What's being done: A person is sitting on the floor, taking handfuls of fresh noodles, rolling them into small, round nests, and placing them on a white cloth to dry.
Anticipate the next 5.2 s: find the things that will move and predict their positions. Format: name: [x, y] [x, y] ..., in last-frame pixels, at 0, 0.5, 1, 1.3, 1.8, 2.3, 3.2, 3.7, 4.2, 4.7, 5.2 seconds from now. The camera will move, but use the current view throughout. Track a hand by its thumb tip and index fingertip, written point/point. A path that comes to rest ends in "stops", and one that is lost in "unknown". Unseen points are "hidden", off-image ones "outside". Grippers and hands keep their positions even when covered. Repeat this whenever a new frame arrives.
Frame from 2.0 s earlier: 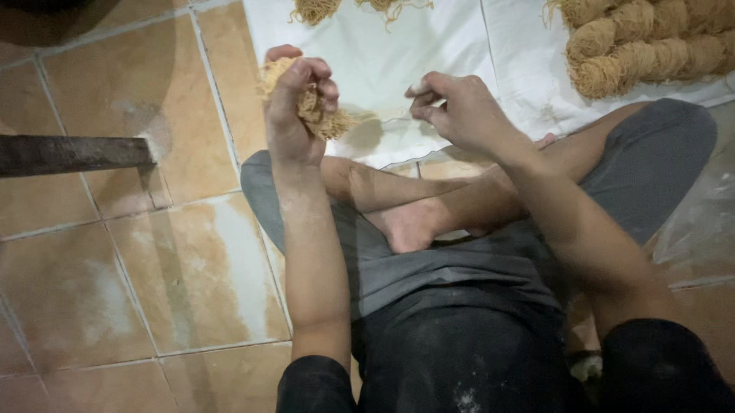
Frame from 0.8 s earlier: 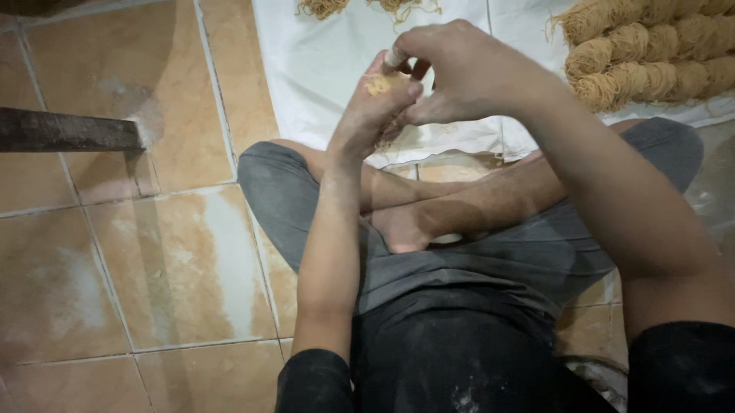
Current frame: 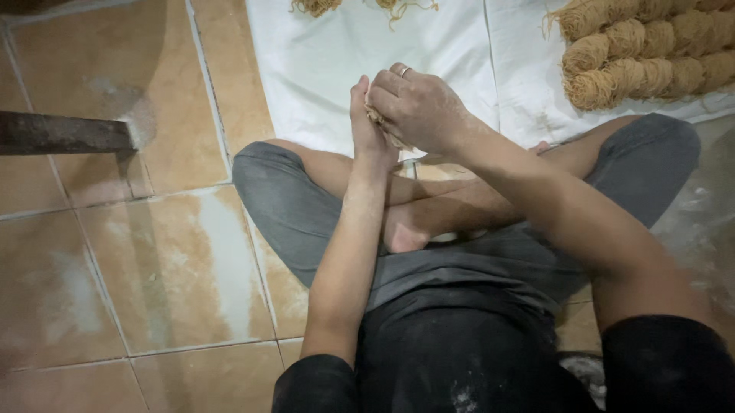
yellow noodle nest: [381, 115] [392, 97] [390, 112] [416, 99] [408, 85] [387, 109] [422, 113] [516, 99] [608, 84] [570, 95] [565, 98]
left hand: [363, 84]/[396, 86] [382, 72]/[397, 91] [395, 69]/[394, 87] [419, 40]/[437, 49] [387, 47]/[412, 61] [359, 82]/[401, 86] [417, 95]/[425, 99] [521, 83]/[518, 80] [606, 107]/[618, 100] [586, 114]/[572, 82] [470, 116]/[466, 102]
right hand: [379, 104]/[382, 110] [411, 139]/[392, 123] [397, 114]/[390, 119] [413, 128]/[402, 75] [426, 95]/[420, 78] [409, 142]/[404, 141] [429, 133]/[432, 114] [479, 106]/[482, 90] [470, 115]/[466, 105] [454, 132]/[446, 119] [473, 90]/[477, 76]

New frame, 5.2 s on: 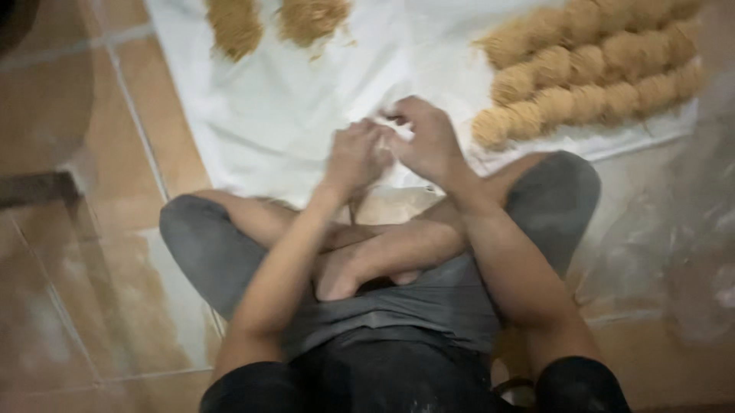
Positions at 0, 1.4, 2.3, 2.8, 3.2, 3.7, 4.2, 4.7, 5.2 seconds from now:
yellow noodle bundle: [312, 18] [312, 18] [346, 152] [362, 152] [355, 160] [357, 162] [354, 169] [356, 168] [356, 157]
left hand: [395, 154]/[389, 140] [299, 164]/[312, 147] [302, 178]/[304, 162] [352, 166]/[335, 152] [327, 185]/[323, 165] [342, 183]/[326, 153] [302, 182]/[304, 173] [324, 192]/[319, 162] [314, 184]/[308, 165]
right hand: [381, 137]/[386, 121] [370, 173]/[373, 140] [375, 154]/[370, 136] [370, 164]/[366, 130] [384, 159]/[375, 140] [368, 177]/[366, 138] [381, 176]/[364, 153] [367, 191]/[347, 145] [363, 175]/[350, 159]

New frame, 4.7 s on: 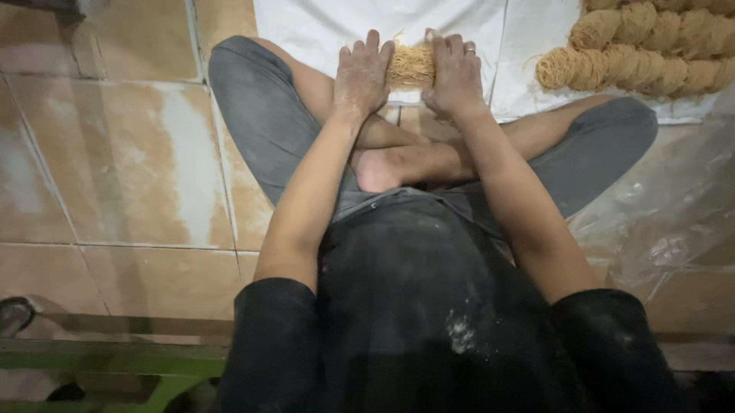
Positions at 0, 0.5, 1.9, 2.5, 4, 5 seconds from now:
yellow noodle bundle: [411, 65] [413, 55] [485, 6] [447, 23] [440, 10] outside
left hand: [386, 77]/[392, 42] [380, 66]/[380, 41] [497, 65]/outside outside/[471, 4] outside outside
right hand: [430, 88]/[429, 30] [443, 66]/[433, 46] [502, 25]/outside [469, 18]/outside outside [359, 75]/[381, 54]

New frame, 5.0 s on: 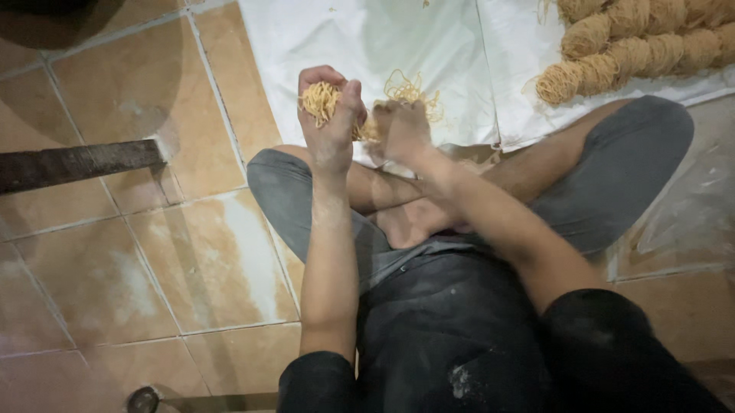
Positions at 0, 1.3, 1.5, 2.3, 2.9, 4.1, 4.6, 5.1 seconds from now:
yellow noodle bundle: [330, 109] [311, 122] [311, 119] [333, 109] [385, 102] [342, 113] [377, 102] [402, 105]
left hand: [355, 90]/[341, 90] [338, 102]/[326, 106] [339, 99]/[322, 103] [355, 99]/[339, 84] [399, 88]/[402, 59] [349, 97]/[343, 87] [395, 82]/[391, 65] [421, 72]/[430, 68]
right hand: [366, 152]/[381, 129] [417, 125]/[418, 114] [416, 134]/[417, 108] [446, 105]/[440, 91] [412, 105]/[401, 87] [422, 110]/[427, 112] [401, 108]/[375, 69] unknown

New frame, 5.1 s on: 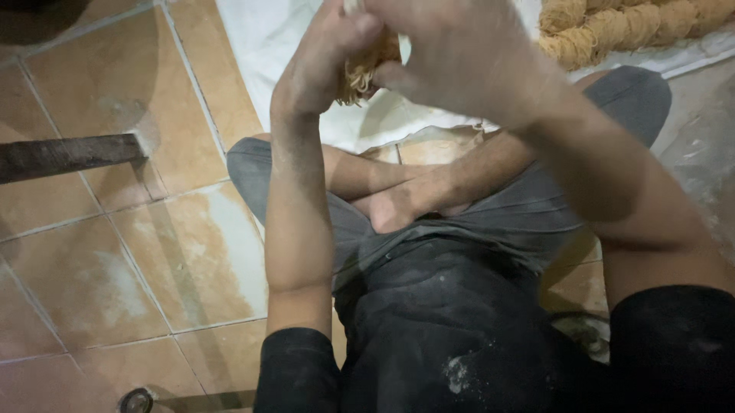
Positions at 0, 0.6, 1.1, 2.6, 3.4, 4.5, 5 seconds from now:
yellow noodle bundle: [366, 63] [374, 90] [361, 80] [366, 83] [386, 98] [373, 115] [363, 131]
left hand: [382, 23]/[394, 24] [357, 49]/[372, 69] [366, 52]/[357, 61] [344, 56]/[365, 72] [363, 58]/[399, 79] [361, 81]/[382, 86] [351, 110]/[356, 113]

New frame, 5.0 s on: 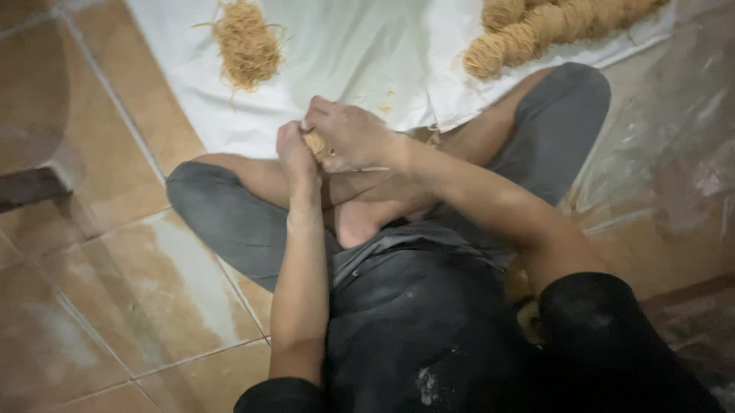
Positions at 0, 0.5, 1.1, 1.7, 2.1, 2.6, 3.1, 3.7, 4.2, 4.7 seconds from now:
yellow noodle nest: [483, 56] [483, 56] [483, 56] [483, 56] [483, 56] [484, 52] [486, 49] [511, 45] stops
yellow noodle bundle: [314, 143] [324, 132] [315, 134] [328, 131] [333, 132] [417, 71] [474, 55] stops
left hand: [297, 122]/[304, 124] [331, 118]/[314, 118] [322, 126]/[307, 128] [333, 130]/[319, 125] [332, 146]/[324, 122] [416, 94]/[430, 65] [453, 80]/[482, 41] [441, 81]/[482, 51] [449, 82]/[481, 51] [441, 87]/[475, 59]
right hand: [321, 175]/[305, 136] [385, 132]/[379, 108] outside [531, 40]/[558, 9] [506, 53]/[518, 28] [492, 59]/[505, 53] [479, 64]/[499, 59] [530, 46]/[530, 34] [544, 38]/[569, 24] outside

